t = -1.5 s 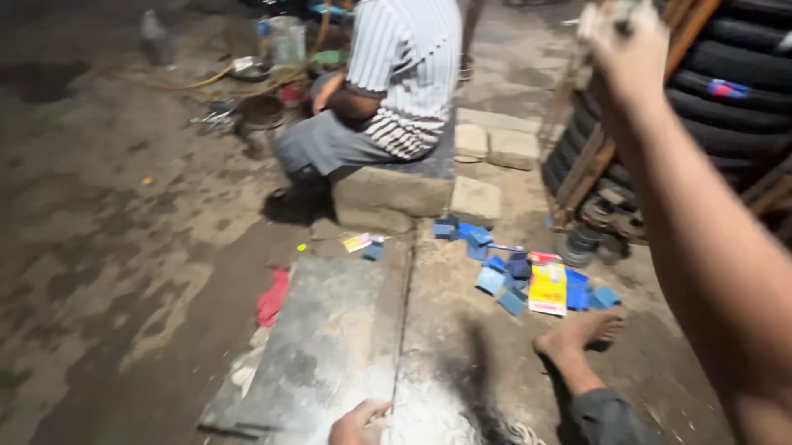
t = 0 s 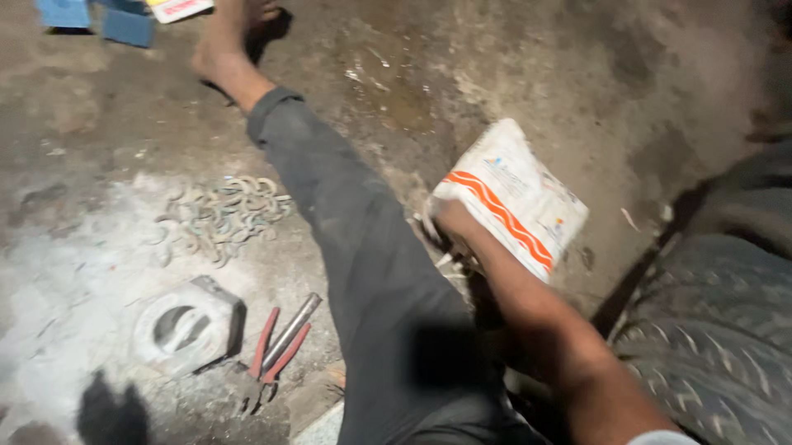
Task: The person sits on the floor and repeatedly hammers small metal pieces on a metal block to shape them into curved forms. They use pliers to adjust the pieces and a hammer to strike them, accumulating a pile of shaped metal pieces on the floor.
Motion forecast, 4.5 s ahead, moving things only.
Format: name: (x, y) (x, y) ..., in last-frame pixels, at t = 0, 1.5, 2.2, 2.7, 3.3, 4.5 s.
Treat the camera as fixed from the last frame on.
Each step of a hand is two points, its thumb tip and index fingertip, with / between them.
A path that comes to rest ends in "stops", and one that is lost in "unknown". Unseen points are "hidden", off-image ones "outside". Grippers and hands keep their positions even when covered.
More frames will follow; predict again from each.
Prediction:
small steel-handled sledge hammer: (280, 350) (280, 350) (280, 350) (309, 342) (215, 327) (221, 311)
red-handled pliers: (267, 368) (267, 368) (311, 337) (285, 308) stops
small curved metal piece: hidden (173, 300) (106, 315) (135, 308) (217, 316) hidden
white sack with orange stripe: (510, 200) (461, 294) stops
left hand: (116, 327)/(90, 300) (147, 324)/(139, 301) (58, 351)/(81, 328) (132, 329)/(124, 322) (208, 336)/(211, 327) (206, 331)/(204, 327)
right hand: (427, 198)/(424, 199) (190, 294)/(189, 283) (323, 336)/(322, 327) (338, 326)/(336, 315) (253, 330)/(244, 315) (261, 320)/(272, 319)

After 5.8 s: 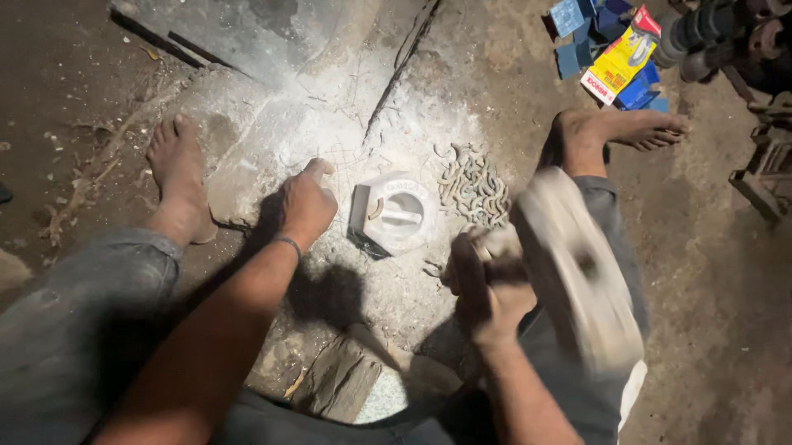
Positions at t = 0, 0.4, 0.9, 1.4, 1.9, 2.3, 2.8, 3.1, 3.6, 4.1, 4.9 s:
small steel-handled sledge hammer: (557, 272) (400, 236) (446, 229) (400, 232) (387, 225) (394, 227) (359, 284) (363, 286) (361, 285) (360, 293) (433, 233)
small curved metal piece: (376, 209) (375, 207) (374, 206) (360, 203) (347, 203) (352, 206) (358, 210) (394, 221) (364, 198) (356, 204) (358, 205)
left hand: (322, 189)/(330, 171) (336, 184)/(346, 171) (358, 209)/(361, 205) (335, 208)/(346, 205) (340, 206)/(343, 205) (342, 208)/(345, 208) (345, 212)/(349, 211) (377, 218)/(381, 214) (354, 197)/(352, 202) (345, 200)/(347, 193) (337, 203)/(346, 198)
right hand: (432, 259)/(443, 270) (389, 268)/(400, 280) (412, 255)/(427, 271) (374, 238)/(388, 239) (385, 244)/(389, 253) (384, 248)/(391, 257) (381, 291)/(391, 277) (386, 232)/(391, 227) (359, 274)/(366, 265) (359, 303)/(366, 288) (402, 241)/(406, 226)

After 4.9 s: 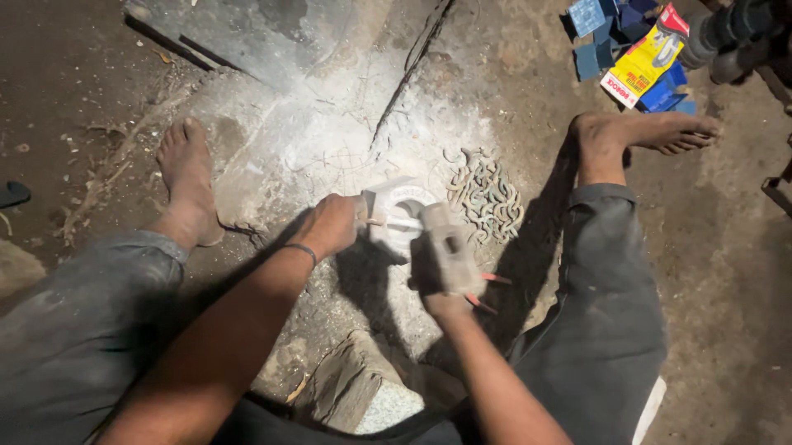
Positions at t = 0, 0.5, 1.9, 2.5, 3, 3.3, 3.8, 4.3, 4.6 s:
small steel-handled sledge hammer: (448, 253) (386, 308) (367, 310) (372, 316) stops
red-handled pliers: (480, 288) (480, 288) (480, 288) (480, 288) (489, 275) (494, 267) (501, 256) (425, 221) (432, 224)
small curved metal piece: (374, 222) (390, 218) (375, 219) (396, 209) (400, 163) (415, 153) (400, 134) (415, 158) (428, 162)
left hand: (353, 221)/(362, 215) (389, 221)/(378, 217) (368, 227)/(370, 219) (389, 213)/(388, 206) (399, 173)/(400, 169) (411, 148)/(416, 141) (406, 139)/(412, 132) (419, 149)/(420, 143) (430, 158)/(430, 155)
right hand: (417, 260)/(421, 245) (388, 309)/(399, 297) (379, 312)/(381, 297) (408, 222)/(412, 226) (654, 132)/(657, 146) (713, 153)/(710, 175) (677, 159)/(686, 186) (411, 255)/(411, 244) (417, 243)/(416, 237)

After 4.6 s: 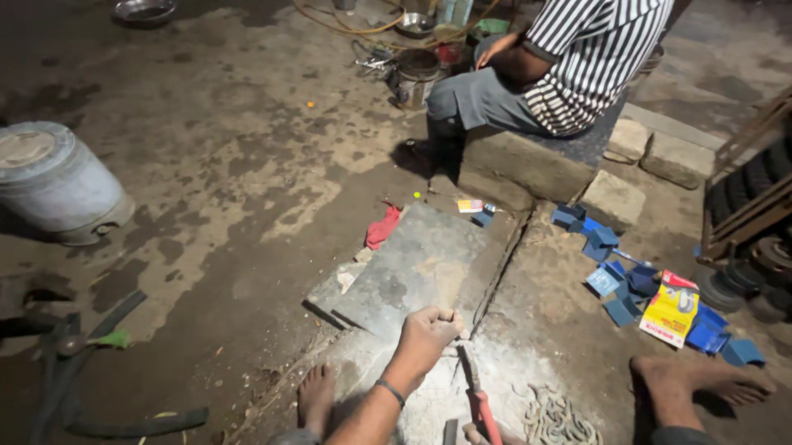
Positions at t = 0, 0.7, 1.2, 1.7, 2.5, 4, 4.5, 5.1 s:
red-handled pliers: (478, 396) (471, 393) (468, 392) (446, 389) (441, 431) (490, 397) (490, 395) (480, 389)
small curved metal piece: (458, 329) (450, 330) (446, 327) (440, 331) (414, 329) (455, 345) (454, 347) (448, 350)
left hand: (458, 326)/(459, 325) (449, 321)/(449, 326) (449, 325)/(447, 325) (444, 319)/(446, 332) (410, 305)/(411, 313) (445, 348)/(454, 346) (446, 351)/(456, 349) (441, 354)/(450, 352)
right hand: (470, 419)/(470, 417) (466, 428)/(465, 427) (467, 429)/(468, 426) (449, 424)/(446, 444) outside (498, 430)/(501, 415) (507, 444)/(513, 407) (507, 438)/(511, 410)

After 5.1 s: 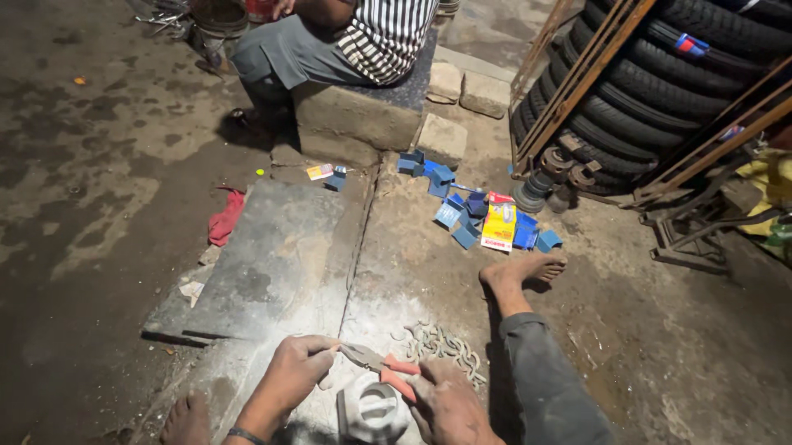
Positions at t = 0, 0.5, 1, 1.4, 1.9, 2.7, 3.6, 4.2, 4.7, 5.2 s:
red-handled pliers: (384, 367) (347, 375) (294, 355) outside outside outside stops
small curved metal piece: (338, 347) (327, 322) (269, 290) (199, 257) (316, 339) hidden hidden hidden hidden hidden
small curved metal piece: hidden hidden hidden hidden hidden hidden hidden hidden (486, 364) (355, 381)
left hand: (331, 355)/(341, 348) (324, 319)/(330, 312) (252, 271)/(262, 286) (199, 251)/(209, 270) (314, 344)/(315, 335) (325, 336)/(318, 320) (294, 352)/(290, 331) (311, 346)/(302, 326) (303, 354)/(300, 331) (292, 346)/(287, 327)
right hand: (414, 409)/(411, 382) (354, 416)/(349, 420) (297, 407)/(297, 425) outside (366, 441)/(371, 411) (386, 407)/(392, 407) outside (455, 344)/(461, 340) (471, 359)/(482, 363) (346, 390)/(356, 388)

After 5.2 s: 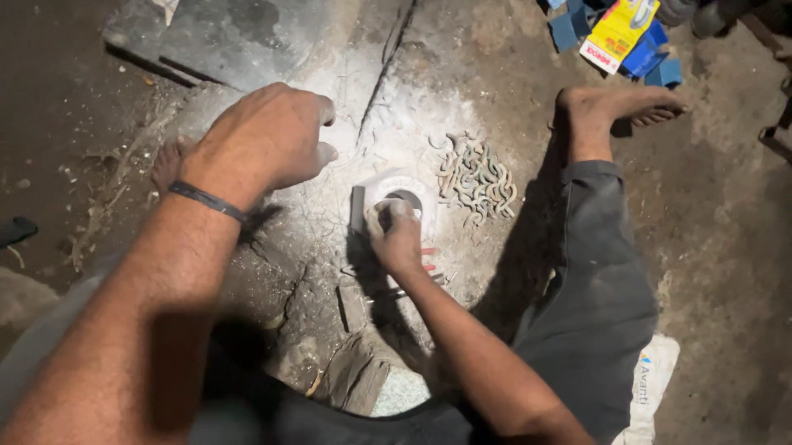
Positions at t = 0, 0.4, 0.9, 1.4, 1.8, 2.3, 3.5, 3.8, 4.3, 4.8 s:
small steel-handled sledge hammer: (372, 298) (381, 305) (442, 231) (441, 215) (401, 237) (409, 235) (476, 223) (471, 212) (470, 202) (450, 212)
small curved metal piece: (384, 206) (374, 220) (374, 220) (374, 220) (374, 220) (374, 220) (374, 220) (385, 216) (372, 219) hidden
left hand: (327, 157)/(320, 128) (315, 160)/(304, 142) (307, 152)/(303, 135) (301, 154)/(296, 137) (297, 159)/(290, 141) (304, 163)/(294, 141) (350, 193)/(364, 190) (376, 226)/(380, 230) (357, 217)/(368, 214) (405, 208)/(396, 207)
right hand: (373, 214)/(384, 215) (382, 312)/(376, 294) (415, 265)/(416, 258) (427, 234)/(431, 241) (384, 253)/(393, 264) (397, 251)/(402, 256) (467, 227)/(465, 254) (473, 215)/(461, 235) (472, 204)/(464, 226) (447, 217)/(444, 239)

